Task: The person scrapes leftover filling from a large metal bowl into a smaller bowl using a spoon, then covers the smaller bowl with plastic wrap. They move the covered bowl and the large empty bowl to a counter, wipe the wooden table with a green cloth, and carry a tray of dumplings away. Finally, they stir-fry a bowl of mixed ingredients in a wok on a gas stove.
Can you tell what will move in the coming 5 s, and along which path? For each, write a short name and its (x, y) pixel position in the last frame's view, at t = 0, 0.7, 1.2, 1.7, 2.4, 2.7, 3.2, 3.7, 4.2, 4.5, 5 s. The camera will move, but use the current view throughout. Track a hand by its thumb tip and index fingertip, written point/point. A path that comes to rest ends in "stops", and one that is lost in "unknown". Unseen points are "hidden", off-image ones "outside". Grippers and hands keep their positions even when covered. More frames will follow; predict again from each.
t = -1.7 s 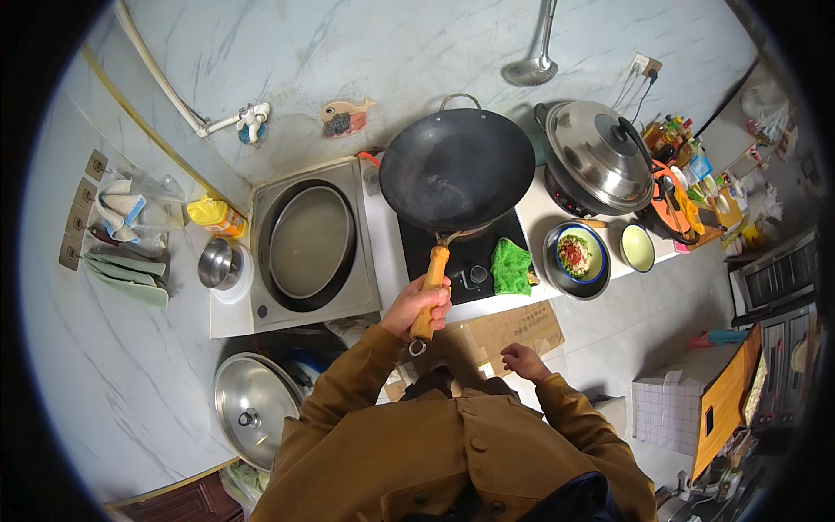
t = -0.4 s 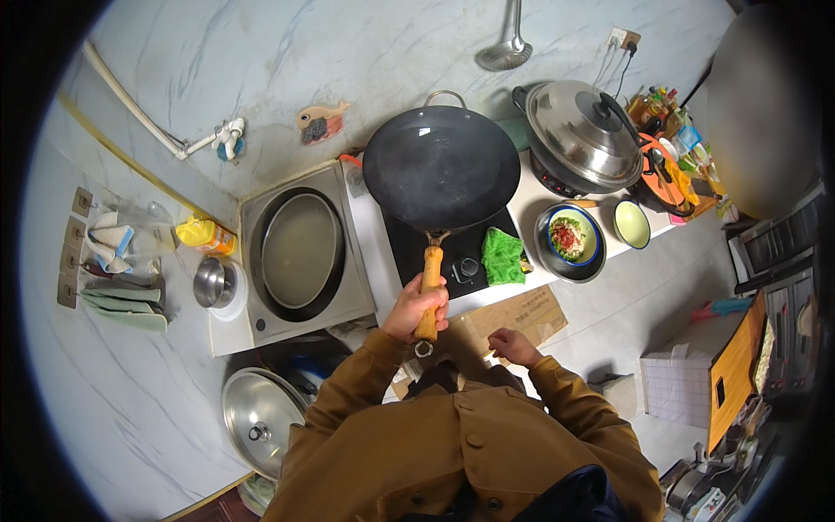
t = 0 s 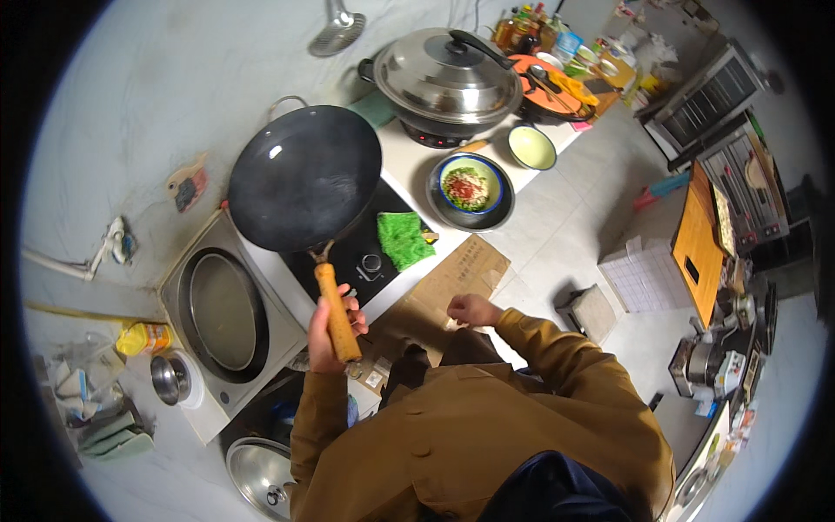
large blue-rimmed enamel bowl: (468, 185) (468, 185) (461, 193) (462, 191) (468, 212) (465, 211) (474, 227) (463, 212) (455, 216) (451, 294) (387, 440)
metal spatula with wooden handle: (497, 134) (497, 134) (497, 134) (497, 134) (493, 142) (491, 141) (488, 137) (521, 143) (563, 171) (495, 214) (387, 290)
left hand: (319, 298)/(344, 286) (455, 246)/(452, 241) (448, 229)/(450, 224) (456, 226)/(446, 217) (460, 255)/(450, 245) (457, 255)/(450, 246) (472, 272)/(462, 261) (463, 249)/(455, 238) (460, 254)/(446, 245) (468, 335)/(448, 325) (423, 460)/(401, 452)
right hand: (450, 311)/(452, 314) (534, 185)/(527, 191) (541, 173)/(535, 173) (484, 161)/(477, 157) (479, 155)/(476, 154) (476, 152)/(475, 152) (472, 147)/(470, 148) (518, 156)/(507, 162) (594, 206)/(587, 206) (537, 214)/(535, 211) (397, 246)/(377, 259)

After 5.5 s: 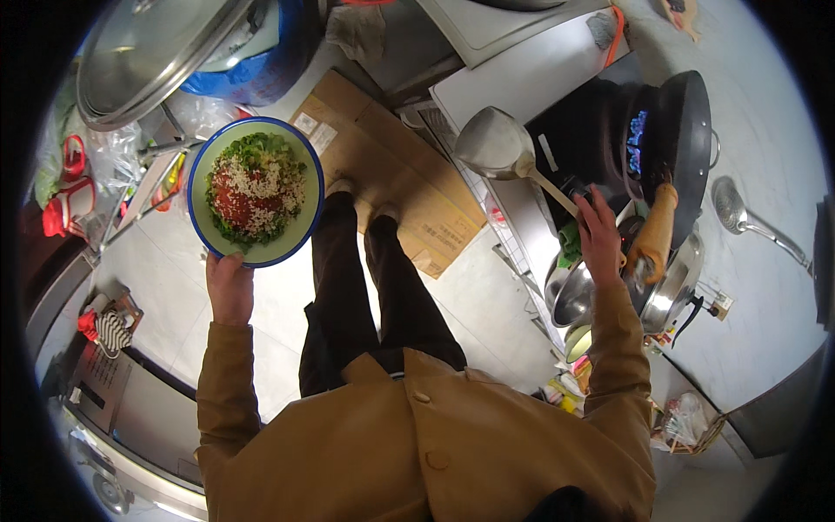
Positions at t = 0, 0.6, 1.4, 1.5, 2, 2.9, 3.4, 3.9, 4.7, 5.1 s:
large blue-rimmed enamel bowl: (256, 192) (265, 185) (288, 173) (313, 154) (502, 18) (678, 85) (720, 140) (766, 80) (737, 68) (727, 74)
metal spatula with wooden handle: (555, 192) (566, 198) (570, 201) (579, 207) (513, 289) (509, 381) (549, 396) (642, 298) (672, 244) (675, 213)
round black stove knob: (574, 191) (584, 190) (534, 194) stops
left hand: (234, 253)/(234, 222) (244, 245)/(244, 217) (265, 236)/(261, 204) (285, 227)/(276, 190) (414, 73)/(438, 20) (679, 83)/(659, 45) (676, 129)/(741, 124) (757, 89)/(738, 41) (720, 68)/(703, 28) (711, 79)/(699, 37)
right hand: (584, 221)/(580, 198) (591, 222)/(585, 202) (595, 229)/(596, 207) (600, 238)/(600, 223) (518, 330)/(514, 320) (466, 411)/(471, 401) (508, 428)/(510, 408) (603, 379)/(632, 352) (659, 301)/(669, 278) (656, 273)/(666, 248)

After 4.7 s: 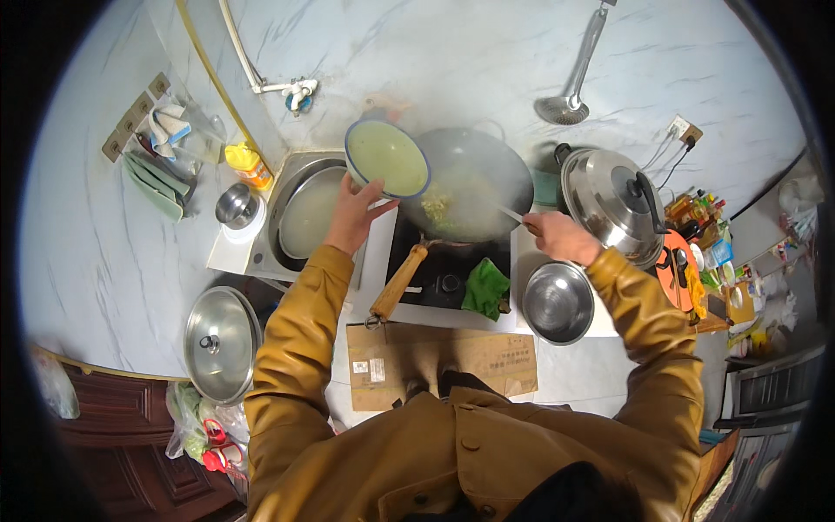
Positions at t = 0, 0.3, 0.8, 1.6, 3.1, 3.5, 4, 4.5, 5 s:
large blue-rimmed enamel bowl: (388, 159) (393, 164) (399, 159) (424, 160) (343, 157) (346, 158) (348, 165) (349, 173) (352, 177)
metal spatula with wooden handle: (510, 213) (497, 201) (495, 189) (498, 201) (517, 195) (479, 162) (493, 163) (492, 189) (510, 180)
left hand: (379, 184)/(371, 170) (386, 187)/(378, 172) (397, 185)/(379, 161) (421, 193)/(403, 149) (327, 183)/(333, 169) (325, 181)/(339, 169) (326, 184)/(342, 174) (329, 195)/(341, 183) (331, 199)/(342, 188)
right hand: (544, 236)/(533, 222) (532, 230)/(520, 215) (517, 223)/(509, 202) (531, 233)/(520, 216) (545, 185)/(555, 189) (503, 172)/(502, 171) (515, 167)/(514, 166) (512, 174)/(514, 181) (529, 174)/(528, 176)

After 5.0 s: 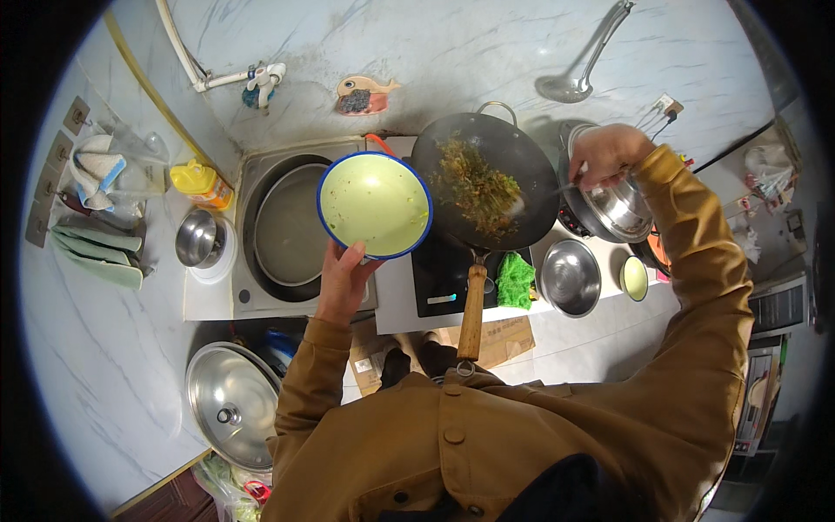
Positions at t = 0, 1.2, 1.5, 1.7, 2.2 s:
metal spatula with wooden handle: (557, 192) (522, 195) (539, 202) (545, 214) (534, 182)
left hand: (360, 243)/(356, 217) (349, 240)/(353, 212) (356, 241)/(360, 213) (354, 247)/(357, 220) (337, 234)/(345, 213)
right hand: (583, 190)/(573, 186) (550, 204)/(542, 202) (563, 208)/(563, 205) (574, 218)/(576, 211) (550, 215)/(552, 208)

